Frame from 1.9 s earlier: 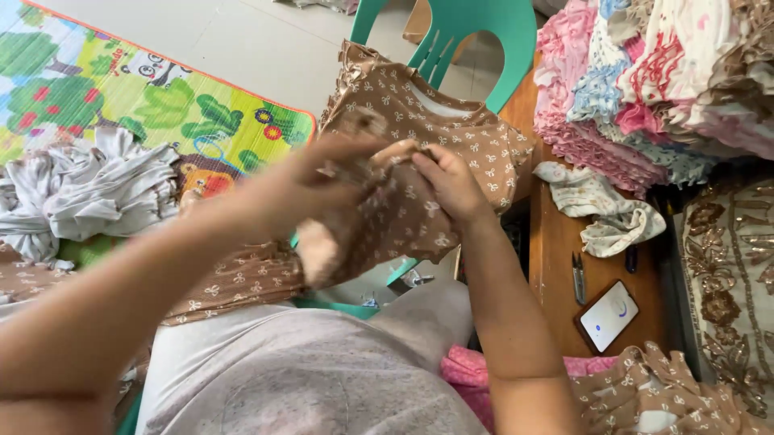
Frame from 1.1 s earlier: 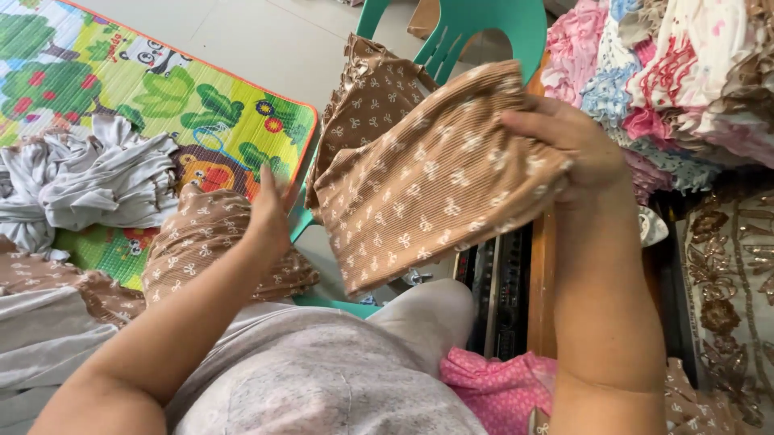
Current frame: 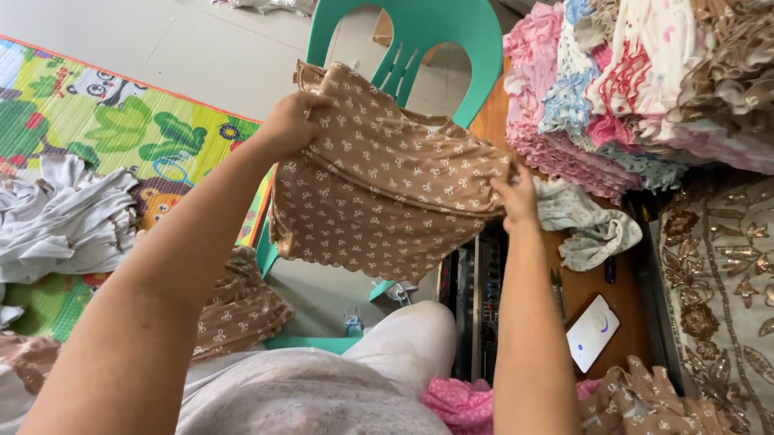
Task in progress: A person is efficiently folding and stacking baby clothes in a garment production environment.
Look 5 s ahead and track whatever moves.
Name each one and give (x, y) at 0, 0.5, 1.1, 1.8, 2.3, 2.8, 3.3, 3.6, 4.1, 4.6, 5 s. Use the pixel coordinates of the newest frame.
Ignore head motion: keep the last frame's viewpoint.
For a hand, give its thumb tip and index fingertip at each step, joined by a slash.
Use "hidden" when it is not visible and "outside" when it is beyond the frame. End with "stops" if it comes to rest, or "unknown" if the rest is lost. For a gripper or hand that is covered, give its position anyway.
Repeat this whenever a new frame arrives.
brown bow-print baby pants: (405, 155) (395, 158) (383, 160) (383, 160) hidden hidden hidden hidden hidden hidden hidden
brown bow-print baby shirt: (375, 227) (375, 227) (362, 230) (359, 255) (397, 136) (397, 141) (414, 158) stops
brown bow-print baby shirt: (647, 408) (647, 408) (647, 408) (647, 408) (647, 408) (647, 408) (647, 408) outside outside (573, 372) (442, 283)
left hand: (314, 136)/(333, 108) (303, 157)/(308, 105) (271, 221)/(271, 222) (225, 297)/(228, 301) (310, 65)/(332, 34) (362, 84)/(361, 65) (364, 136)/(351, 102) (347, 134)/(347, 108) (398, 171)/(409, 153) (567, 283)/(601, 287) (385, 167)/(418, 212)
right hand: (487, 181)/(513, 161) (486, 182)/(505, 167) (452, 246)/(456, 254) (470, 326)/(466, 319) (528, 145)/(516, 134) (464, 134)/(481, 115) (490, 184)/(506, 159) (660, 383)/(634, 363) outside outside (664, 297)/(601, 275)

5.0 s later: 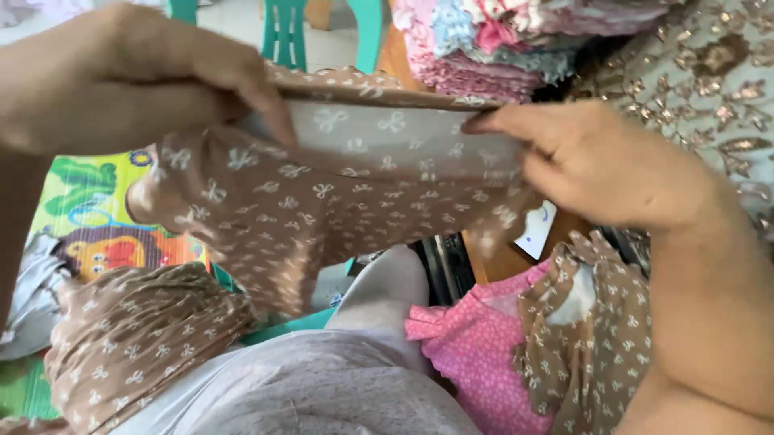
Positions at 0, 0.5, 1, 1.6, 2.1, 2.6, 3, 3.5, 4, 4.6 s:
brown bow-print baby shirt: (345, 205) (316, 189) (309, 182) (293, 186) (279, 220) (283, 216) (300, 135) (305, 134) (297, 119) (277, 130)
left hand: (225, 102)/(278, 137) (204, 94)/(231, 50) (186, 99)/(227, 79) (143, 91)/(157, 86) (148, 161)/(163, 166) (145, 184)/(160, 173) (146, 37)/(149, 40) (220, 51)/(227, 49) (216, 98)/(197, 100) (195, 147)/(167, 107)
right hand: (527, 149)/(478, 150) (465, 176)/(480, 167) (480, 127)/(474, 128) (449, 160)/(452, 155) (437, 194)/(419, 190) (429, 177)/(415, 179) (472, 84)/(463, 77) (379, 73)/(376, 78) (406, 114)/(410, 105) (394, 125)/(393, 108)

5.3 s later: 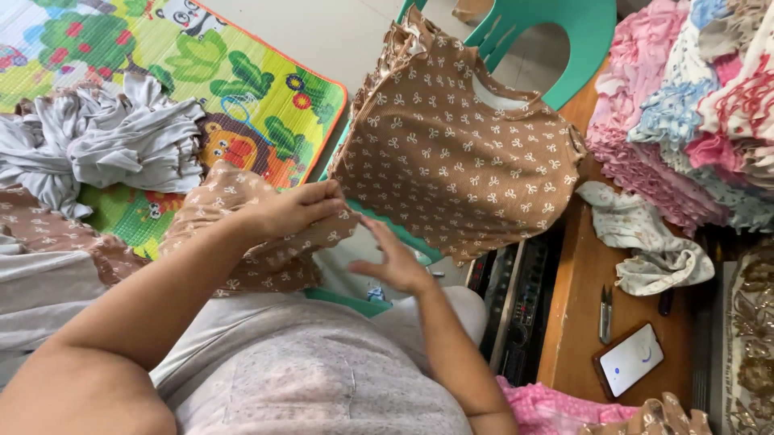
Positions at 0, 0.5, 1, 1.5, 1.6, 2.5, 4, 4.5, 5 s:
brown bow-print baby pants: (272, 242) (412, 266) (523, 338) (554, 361) (552, 363) (485, 285) (487, 294) (471, 287) (437, 262)
left hand: (340, 203)/(338, 214) (398, 159)/(394, 175) (538, 290)/(595, 211) (545, 188)/(657, 197) (529, 161)/(651, 174) (446, 120)/(433, 114) (445, 144)/(452, 147) (460, 207)/(515, 162) (433, 241)/(538, 183)
right hand: (346, 265)/(355, 218) (536, 279)/(511, 243) (587, 263)/(586, 242) (627, 277)/(680, 245) (680, 272)/(723, 275) (630, 288)/(627, 275) (700, 267)/(695, 269) (572, 268)/(578, 259) (472, 248)/(483, 239)

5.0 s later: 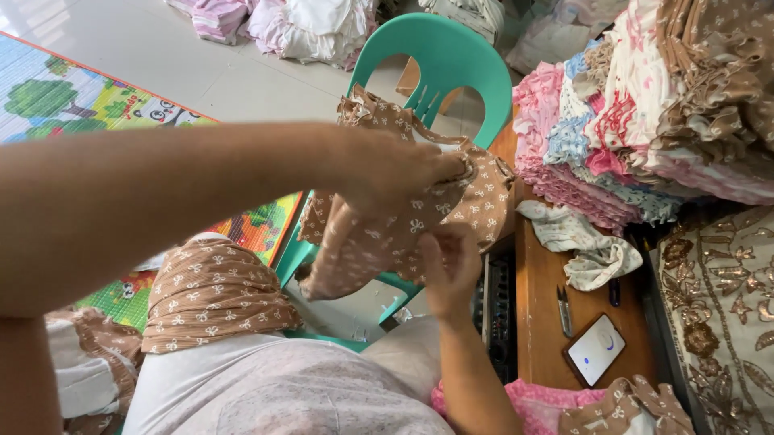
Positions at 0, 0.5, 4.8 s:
brown bow-print baby pants: (381, 236) (364, 211) (528, 170)
left hand: (377, 223)/(443, 175) (347, 121)/(444, 105) (354, 111)/(379, 77)
right hand: (416, 241)/(425, 235) (409, 272)/(395, 258) unknown

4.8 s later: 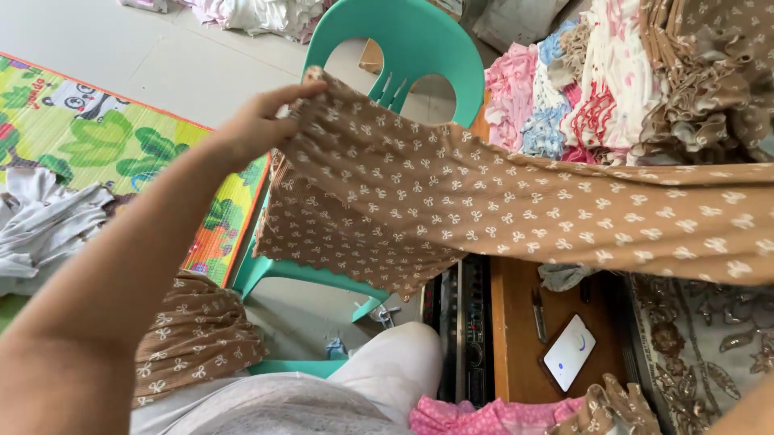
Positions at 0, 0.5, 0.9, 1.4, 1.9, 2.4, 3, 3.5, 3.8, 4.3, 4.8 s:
brown bow-print baby pants: (508, 203) (512, 191) (500, 201) (393, 187) (399, 182) (407, 188) (384, 176) (380, 183) stops
left hand: (299, 134)/(328, 91) (312, 138)/(334, 102) (307, 132)/(323, 106) (347, 110)/(335, 96) (324, 128)/(339, 127) (395, 160)/(398, 160) (399, 232)/(407, 222) (367, 286)/(369, 288) (368, 245)/(361, 239) (333, 162)/(318, 130) (305, 181)/(287, 155)

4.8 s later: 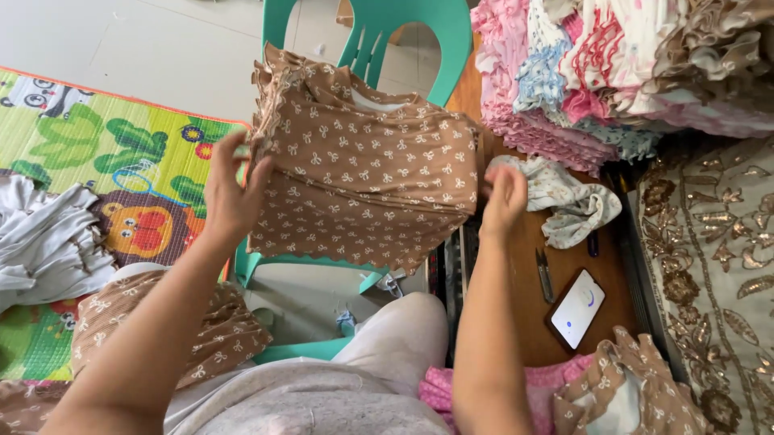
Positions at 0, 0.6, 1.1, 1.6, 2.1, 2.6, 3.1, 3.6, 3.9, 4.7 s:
brown bow-print baby shirt: (351, 230) (351, 242) (339, 259) (365, 130) (372, 140) (362, 137) stops
brown bow-print baby shirt: (623, 393) (623, 393) (623, 393) (623, 393) (623, 393) (623, 393) outside outside outside (400, 287)
left hand: (275, 161)/(251, 134) (248, 288)/(246, 286) (208, 321)/(192, 333) (290, 43)/(296, 16) (310, 83)/(338, 45) (329, 104)/(317, 83) (320, 104)/(316, 89) (540, 383)/(577, 308) (501, 262)/(494, 262) (448, 141)/(459, 141)
right hand: (498, 173)/(496, 168) (414, 285)/(421, 279) (499, 288)/(493, 272) (471, 124)/(476, 112) (431, 124)/(448, 99) (449, 158)/(466, 128) (654, 382)/(639, 351) outside outside (530, 240)/(530, 219)

